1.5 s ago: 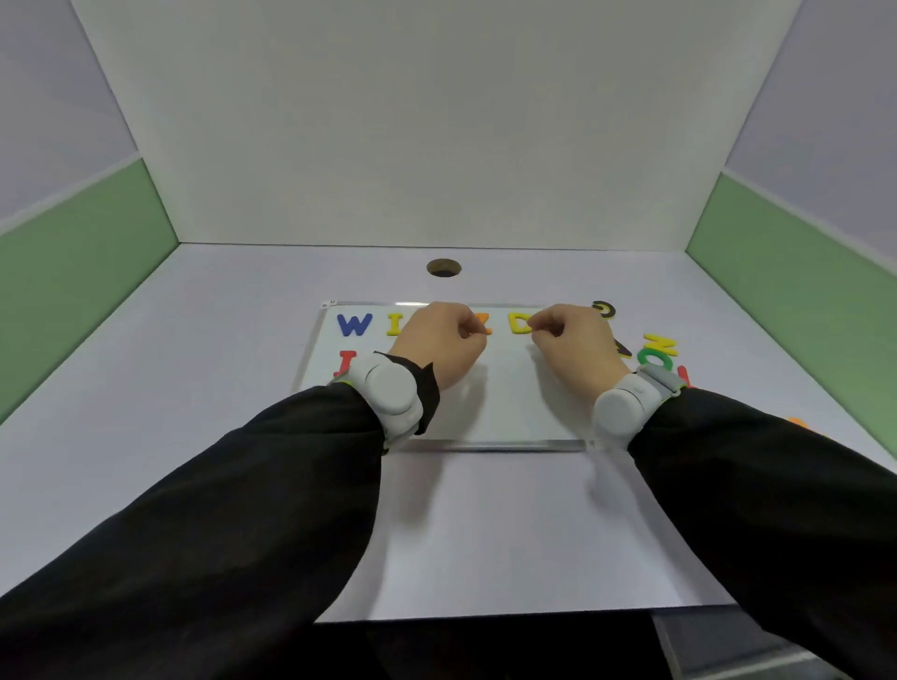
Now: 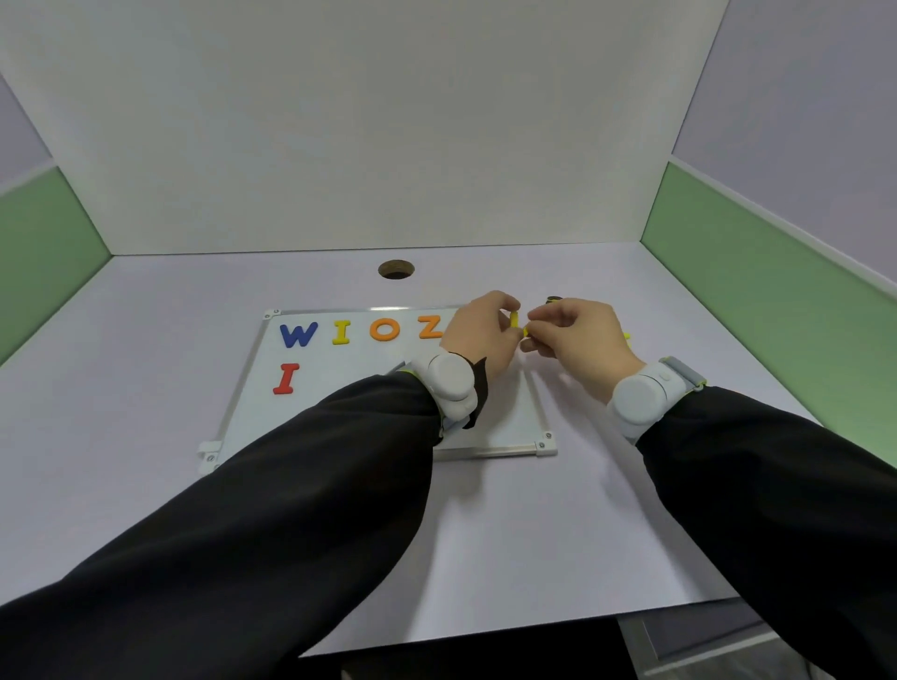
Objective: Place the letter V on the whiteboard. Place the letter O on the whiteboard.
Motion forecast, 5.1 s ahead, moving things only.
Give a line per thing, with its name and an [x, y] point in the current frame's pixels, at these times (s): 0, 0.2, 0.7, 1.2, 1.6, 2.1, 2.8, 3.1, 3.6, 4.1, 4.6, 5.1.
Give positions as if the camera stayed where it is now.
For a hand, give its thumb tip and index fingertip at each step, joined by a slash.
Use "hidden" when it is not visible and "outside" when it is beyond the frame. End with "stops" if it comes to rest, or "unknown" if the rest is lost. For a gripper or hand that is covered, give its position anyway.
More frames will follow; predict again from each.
yellow letter V: [517, 328] [486, 331] [396, 359] [353, 366] [350, 367] [333, 371] stops
left hand: [513, 324]/[512, 303] [485, 331]/[483, 312] [393, 368]/[393, 344] [362, 386]/[349, 378] [360, 389]/[341, 386] [346, 392]/[327, 389] [345, 395]/[324, 394] [344, 394]/[323, 395] [342, 384]/[323, 385] [419, 373]/[396, 382] [519, 358]/[500, 361] [583, 351]/[567, 341]
right hand: [538, 329]/[533, 320] [501, 331]/[500, 326] [410, 344]/[408, 339] [365, 358]/[363, 354] [361, 357]/[358, 354] [343, 358]/[343, 351] [346, 356]/[342, 353] [346, 357]/[342, 355] [359, 334]/[352, 336] [468, 332]/[457, 331] [566, 345]/[551, 333] [602, 348]/[602, 333]

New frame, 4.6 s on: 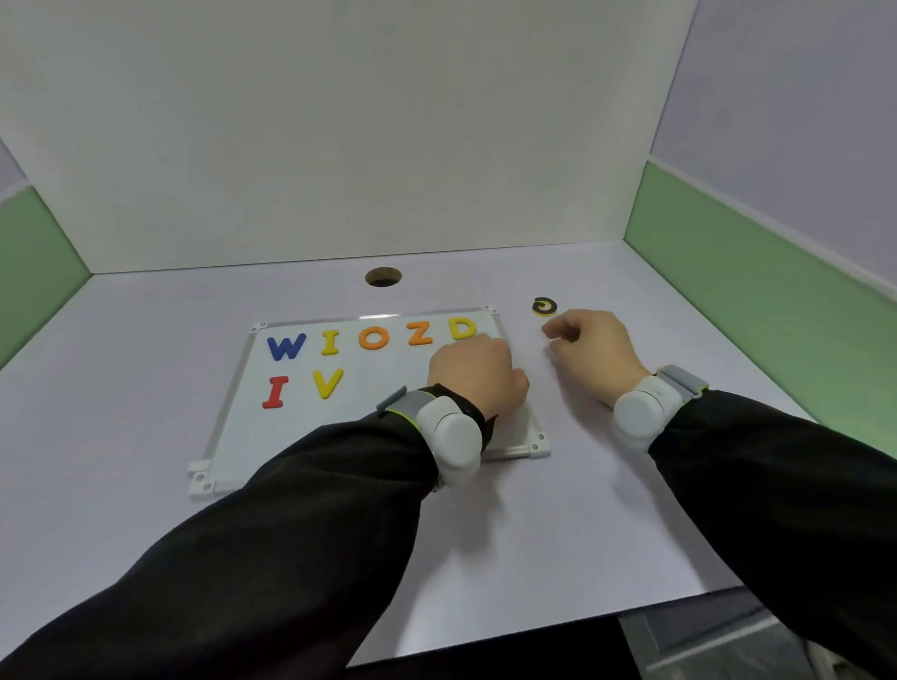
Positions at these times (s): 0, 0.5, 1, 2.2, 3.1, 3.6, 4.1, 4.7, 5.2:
green letter O: [595, 353] [595, 353] [593, 352] [469, 365] [385, 375] [376, 375] stops
left hand: [512, 359]/[494, 364] [575, 350]/[558, 341] [593, 351]/[572, 338] [457, 335]/[466, 331] [382, 405]/[368, 413] [382, 402]/[364, 401] [384, 399]/[365, 392] [383, 399]/[364, 397] [387, 393]/[371, 389]
right hand: [557, 345]/[542, 334] [593, 346]/[592, 332] [622, 349]/[601, 342] [481, 352]/[471, 346] [390, 361]/[387, 358] [382, 360]/[380, 361] [385, 356]/[380, 358] [386, 358]/[380, 362] [412, 339]/[399, 338]

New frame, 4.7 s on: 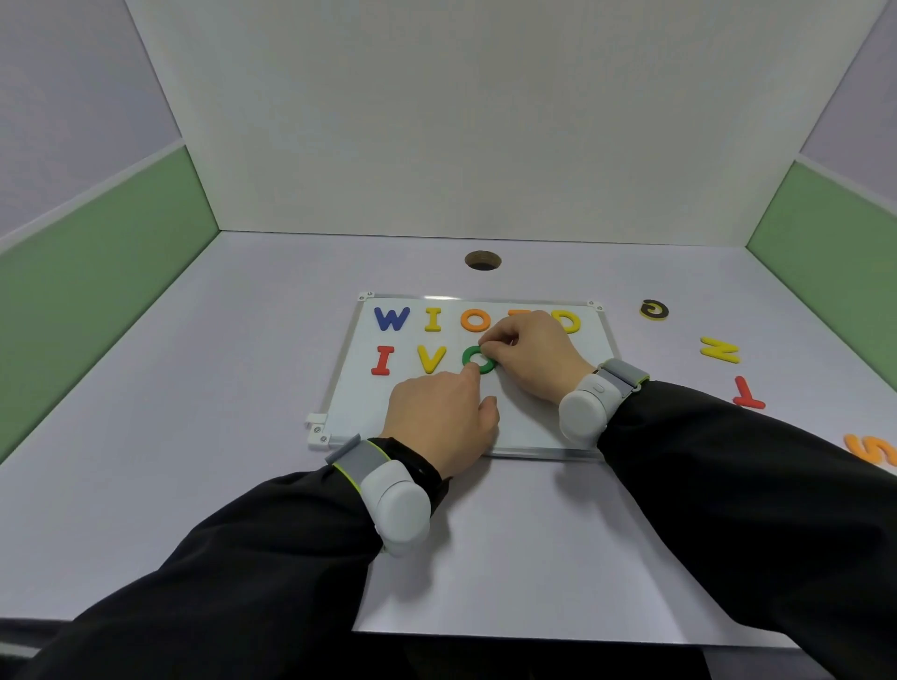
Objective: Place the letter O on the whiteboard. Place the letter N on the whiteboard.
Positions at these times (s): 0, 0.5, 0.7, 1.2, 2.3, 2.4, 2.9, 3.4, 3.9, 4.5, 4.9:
yellow letter N: [720, 351] [720, 351] [720, 351] hidden [714, 347] [716, 343] [681, 324] [606, 344] [544, 362] [529, 360] [530, 359]
left hand: [490, 382]/[468, 378] [496, 377]/[477, 371] [517, 371]/[497, 361] [610, 353]/[589, 356] [699, 341]/[683, 327] [701, 332]/[691, 331] [677, 317]/[672, 301] [594, 364]/[600, 330] [528, 382]/[524, 376] [526, 391]/[512, 384] [529, 389]/[512, 385]
right hand: [488, 342]/[481, 345] [518, 327]/[505, 324] [568, 331]/[550, 326] [676, 348]/[660, 330] [714, 355]/[711, 323] [709, 349]/[711, 314] [700, 324]/[701, 316] [623, 339]/[621, 329] [554, 352]/[549, 345] [544, 347]/[532, 341] [546, 343]/[534, 342]

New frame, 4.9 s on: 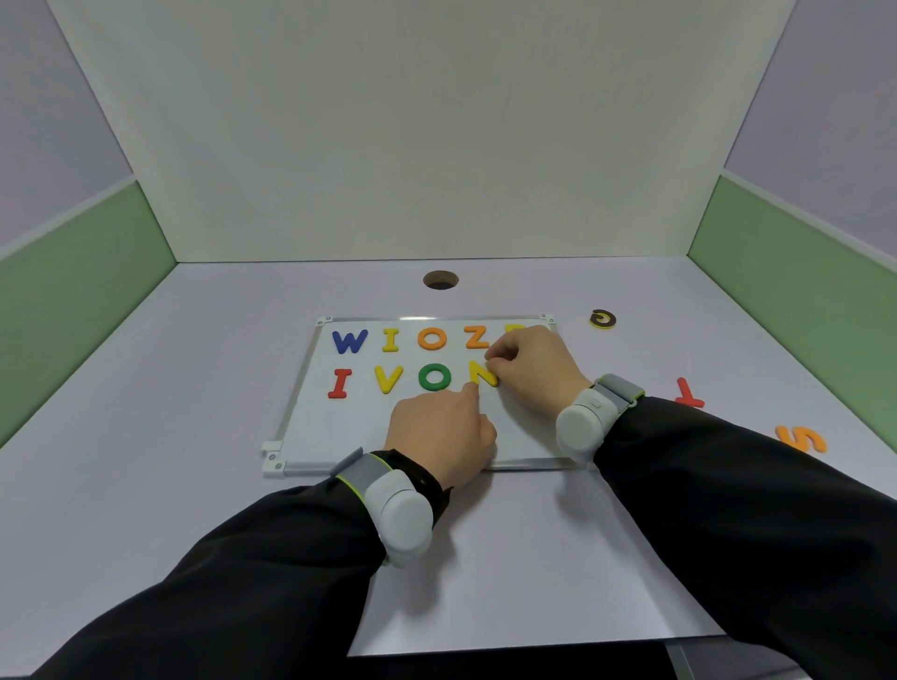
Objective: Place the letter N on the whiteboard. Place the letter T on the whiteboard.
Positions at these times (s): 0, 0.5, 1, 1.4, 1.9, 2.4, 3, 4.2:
red letter T: [687, 394] [687, 394] [687, 394] [687, 394] [687, 394] [690, 385] [671, 380] [559, 359]
left hand: [481, 402]/[467, 400] [480, 403]/[467, 396] [487, 398]/[472, 405] [548, 387]/[535, 381] [648, 375]/[636, 365] [681, 375]/[691, 366] [662, 365]/[641, 362] [562, 391]/[554, 385]
right hand: [499, 357]/[488, 357] [500, 357]/[488, 359] [537, 346]/[523, 344] [625, 371]/[596, 356] [696, 383]/[684, 369] [686, 383]/[698, 379] [682, 382]/[692, 390] [569, 350]/[559, 346]

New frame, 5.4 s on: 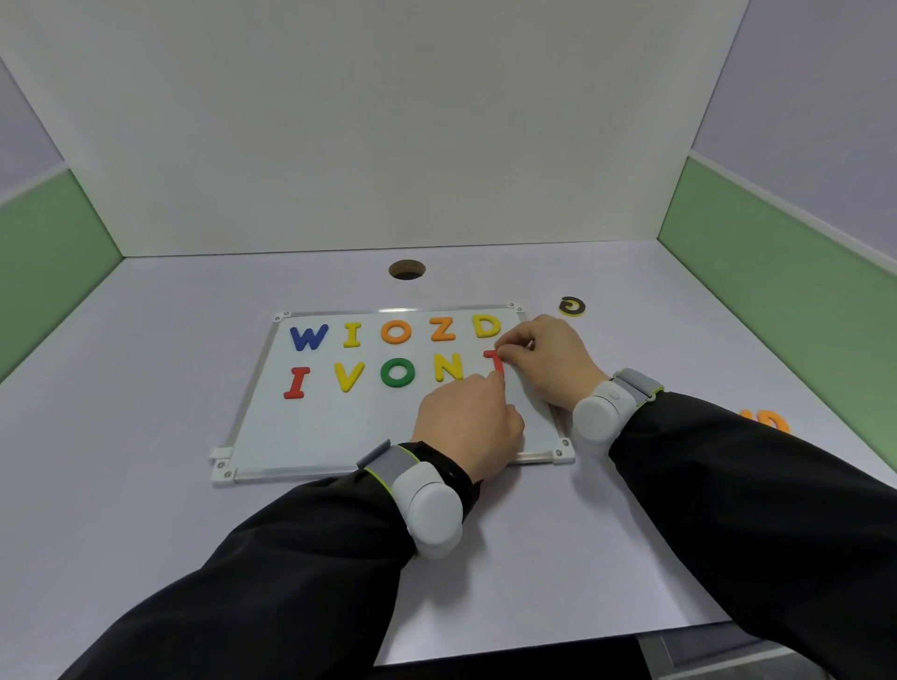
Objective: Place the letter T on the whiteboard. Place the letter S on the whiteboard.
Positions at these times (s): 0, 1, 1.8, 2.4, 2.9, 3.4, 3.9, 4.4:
orange letter S: [774, 418] [774, 418] hidden hidden hidden [758, 418] [614, 340] [493, 334]
left hand: [509, 392]/[493, 388] [525, 399]/[512, 404] [605, 402]/[590, 383] [635, 402]/[621, 383] [736, 428]/[726, 415] [724, 407]/[718, 406] [591, 323]/[601, 317] [470, 329]/[471, 324]
right hand: [500, 345]/[495, 349] [596, 361]/[565, 350] [700, 387]/[652, 354] [689, 393]/[654, 365] [704, 322]/[676, 308] [700, 303]/[676, 297] [650, 295]/[627, 301] [509, 315]/[503, 322]

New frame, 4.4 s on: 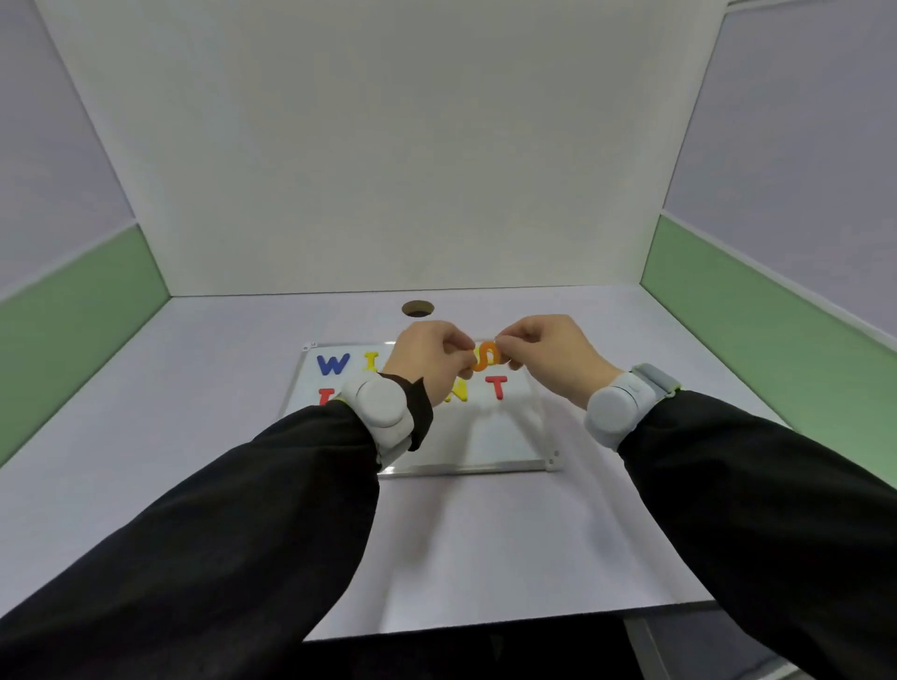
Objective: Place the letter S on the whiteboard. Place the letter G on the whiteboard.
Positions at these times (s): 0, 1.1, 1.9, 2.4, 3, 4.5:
orange letter S: [489, 355] [314, 434] [304, 447] [305, 449] [306, 448] hidden
left hand: [470, 352]/[471, 348] [312, 433]/[310, 439] [282, 446]/[292, 449] [307, 448]/[291, 456] [298, 445]/[289, 454] [563, 340]/[553, 331]
right hand: [503, 341]/[498, 347] [327, 416]/[329, 414] [316, 432]/[314, 425] [314, 433]/[312, 430] [318, 428]/[315, 420] [566, 346]/[567, 319]

